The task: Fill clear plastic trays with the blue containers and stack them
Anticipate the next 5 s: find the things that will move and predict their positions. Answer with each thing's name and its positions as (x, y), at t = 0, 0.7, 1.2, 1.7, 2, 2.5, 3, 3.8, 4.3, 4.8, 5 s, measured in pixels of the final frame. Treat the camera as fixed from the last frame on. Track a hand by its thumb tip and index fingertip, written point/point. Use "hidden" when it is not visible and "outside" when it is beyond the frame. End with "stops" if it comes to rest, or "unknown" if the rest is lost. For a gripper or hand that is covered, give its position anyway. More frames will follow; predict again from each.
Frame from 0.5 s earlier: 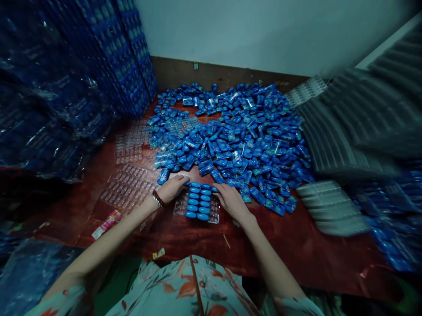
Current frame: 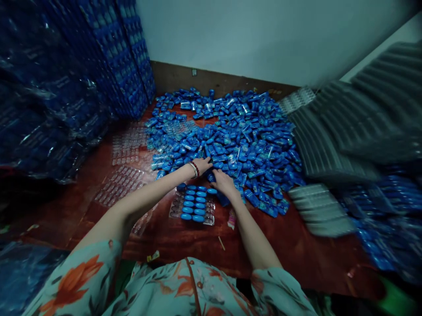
small blue container: hidden (175, 164) (177, 192) stops
small blue container: hidden hidden hidden hidden hidden (218, 173) (199, 218) (285, 301) hidden hidden hidden
left hand: (204, 172)/(211, 167) (179, 172)/(175, 161) (174, 194)/(179, 190) (173, 195)/(180, 196) (178, 197)/(184, 195) (179, 198)/(185, 187) (197, 223)/(198, 217) (195, 224)/(203, 219) (195, 173)/(196, 169) stops
right hand: (212, 182)/(212, 172) (219, 202)/(214, 195) (215, 201)/(207, 194) (217, 203)/(208, 195) (223, 194)/(215, 186) (217, 175)/(214, 175) (202, 210)/(207, 212) (283, 286)/(288, 295) (227, 203)/(229, 193) (222, 196)/(220, 186) (220, 197)/(218, 190)

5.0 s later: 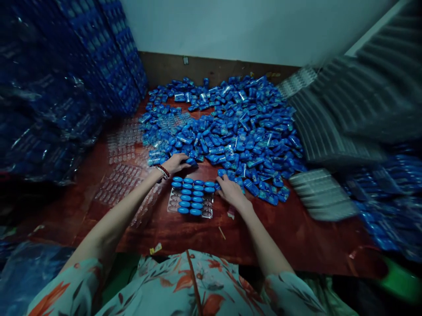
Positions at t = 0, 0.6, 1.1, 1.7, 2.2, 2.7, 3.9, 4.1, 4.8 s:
small blue container: (190, 162) (162, 191) (174, 188) (176, 185) stops
small blue container: (219, 185) (211, 196) (207, 192) stops
small blue container: (158, 174) (158, 174) (158, 174) (157, 173) (152, 176) (173, 195) (172, 193) (178, 190) (178, 190)
small blue container: hidden (230, 189) (230, 189) (230, 189) (236, 193) (212, 202) (209, 200) (216, 190) (216, 190)
small blue container: hidden hidden hidden hidden hidden hidden hidden (173, 163) (156, 188)
small blue container: hidden hidden hidden hidden hidden hidden (224, 173) (223, 173) (229, 211)
left hand: (191, 165)/(189, 164) (157, 196)/(158, 192) (168, 195)/(178, 188) (163, 184)/(161, 180) (153, 178)/(153, 174) (165, 201)/(172, 193) (167, 197)/(176, 189) (177, 167)/(180, 167) (155, 190)/(156, 184)
right hand: (218, 188)/(216, 181) (218, 204)/(214, 198) (213, 197)/(206, 193) (233, 192)/(232, 184) (234, 196)/(236, 193) (218, 206)/(212, 201) (211, 202)/(205, 196) (225, 179)/(220, 175) (235, 212)/(235, 203)

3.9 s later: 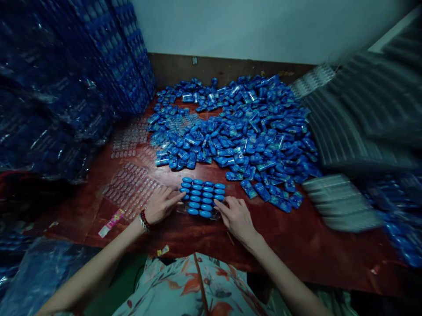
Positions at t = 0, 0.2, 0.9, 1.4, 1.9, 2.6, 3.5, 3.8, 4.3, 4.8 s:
small blue container: (218, 204) (225, 194) stops
small blue container: hidden (181, 164) (168, 190) (183, 205) (189, 199) stops
small blue container: (234, 176) (233, 176) (240, 216) (222, 212) (224, 205) (226, 200) stops
small blue container: hidden hidden hidden hidden hidden (206, 157) (184, 209) (183, 212) (180, 215) (188, 205)
small blue container: (249, 189) (249, 189) (249, 189) (249, 189) (249, 189) (249, 204) (233, 218) (231, 215) (233, 213) (225, 209)
left hand: (176, 199)/(185, 191) (185, 169)/(188, 168) (165, 191)/(165, 185) (174, 208)/(185, 200) (183, 205)/(191, 198) (200, 166)/(205, 160) (179, 207)/(177, 201) (179, 211)/(180, 207) (175, 217)/(173, 208) (176, 213)/(187, 205)
right hand: (220, 206)/(214, 199) (235, 182)/(230, 178) (246, 217)/(246, 208) (232, 216)/(218, 210) (225, 209)/(217, 204) (245, 209)/(248, 198) (236, 212)/(238, 207) (238, 213)/(239, 206) (238, 215)/(240, 208) (234, 217)/(225, 209)

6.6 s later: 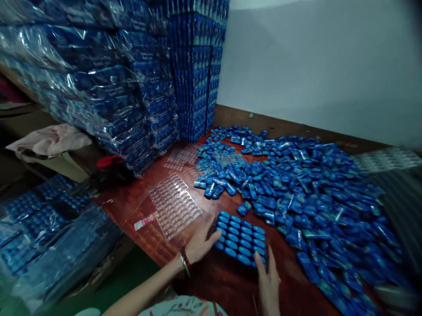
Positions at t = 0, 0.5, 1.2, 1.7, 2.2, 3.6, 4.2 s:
clear plastic tray of blue containers: (240, 239) (231, 248) (195, 247) (149, 202) (150, 182) (155, 182) (155, 182)
clear plastic tray: (181, 214) (183, 209) (202, 193) (199, 195) (207, 208) (238, 248) (238, 248)
clear plastic tray: (167, 193) (171, 188) (184, 178) (185, 174) stops
small blue container: hidden hidden hidden hidden hidden (209, 201) (205, 219)
small blue container: hidden hidden hidden hidden hidden (253, 234) (249, 256)
left hand: (219, 231)/(217, 214) (180, 207)/(178, 193) (202, 185)/(197, 177) (158, 216)/(153, 200) (161, 187)/(154, 178) (207, 196)/(207, 192) (204, 223)/(204, 217)
right hand: (258, 252)/(268, 244) (249, 256)/(257, 242) (213, 255)/(221, 235) (181, 192)/(177, 187) (206, 231)/(204, 217) (253, 235)/(255, 232) (253, 260)/(253, 257)

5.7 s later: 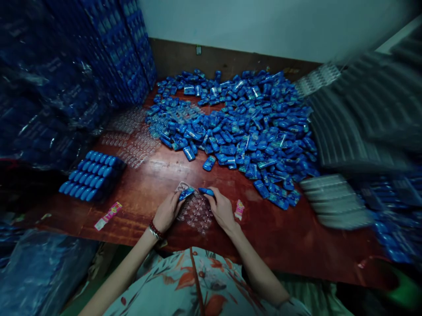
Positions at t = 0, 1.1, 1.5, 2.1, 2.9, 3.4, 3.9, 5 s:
clear plastic tray: (194, 209) (199, 200) stops
small blue container: (187, 193) (187, 194) (193, 194) (195, 180) stops
small blue container: (206, 191) (199, 194) (199, 194) (207, 180) stops
small blue container: hidden hidden hidden (189, 153) (170, 180) (191, 189) (197, 176) (194, 186)
small blue container: (209, 163) (209, 163) (209, 163) (209, 163) (209, 195) (204, 189) (207, 178) (206, 187)
left hand: (184, 201)/(184, 191) (178, 197)/(185, 191) (188, 199)/(190, 197) (192, 155)/(191, 153) (167, 181)/(164, 176) (190, 196)/(197, 193) (196, 184)/(202, 176) (188, 159)/(193, 154)
right hand: (208, 195)/(207, 190) (200, 196)/(202, 195) (201, 196)/(199, 196) (216, 173)/(207, 165) (213, 199)/(210, 195) (207, 195)/(200, 192) (215, 180)/(213, 172) (231, 177)/(225, 168)

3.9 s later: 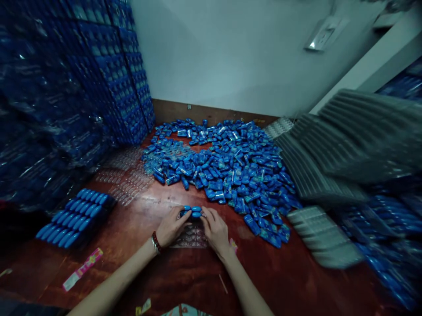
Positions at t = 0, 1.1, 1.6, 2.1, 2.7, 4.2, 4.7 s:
small blue container: (186, 213) (183, 224) stops
small blue container: (196, 214) (195, 224) (195, 224) (195, 224) (195, 224) (195, 224) hidden
bunch of blue containers: hidden (165, 192) (142, 218) (140, 221) stops
bunch of blue containers: hidden (228, 215) (228, 232) (232, 234) stops
small blue container: hidden hidden (174, 205) (177, 200) (162, 232) (183, 232) (180, 228)
small blue container: hidden hidden (204, 209) (208, 205) (205, 241) (195, 231) hidden
left hand: (185, 222)/(191, 212) (179, 195)/(183, 189) (158, 237)/(162, 225) (179, 213)/(183, 205) (163, 233)/(164, 227) (180, 233)/(186, 228) (177, 233)/(184, 226)
right hand: (204, 217)/(202, 207) (220, 212)/(214, 203) (215, 212)/(213, 214) (206, 208)/(207, 201) (208, 245)/(207, 238) (196, 235)/(189, 226) (186, 240)/(179, 226)

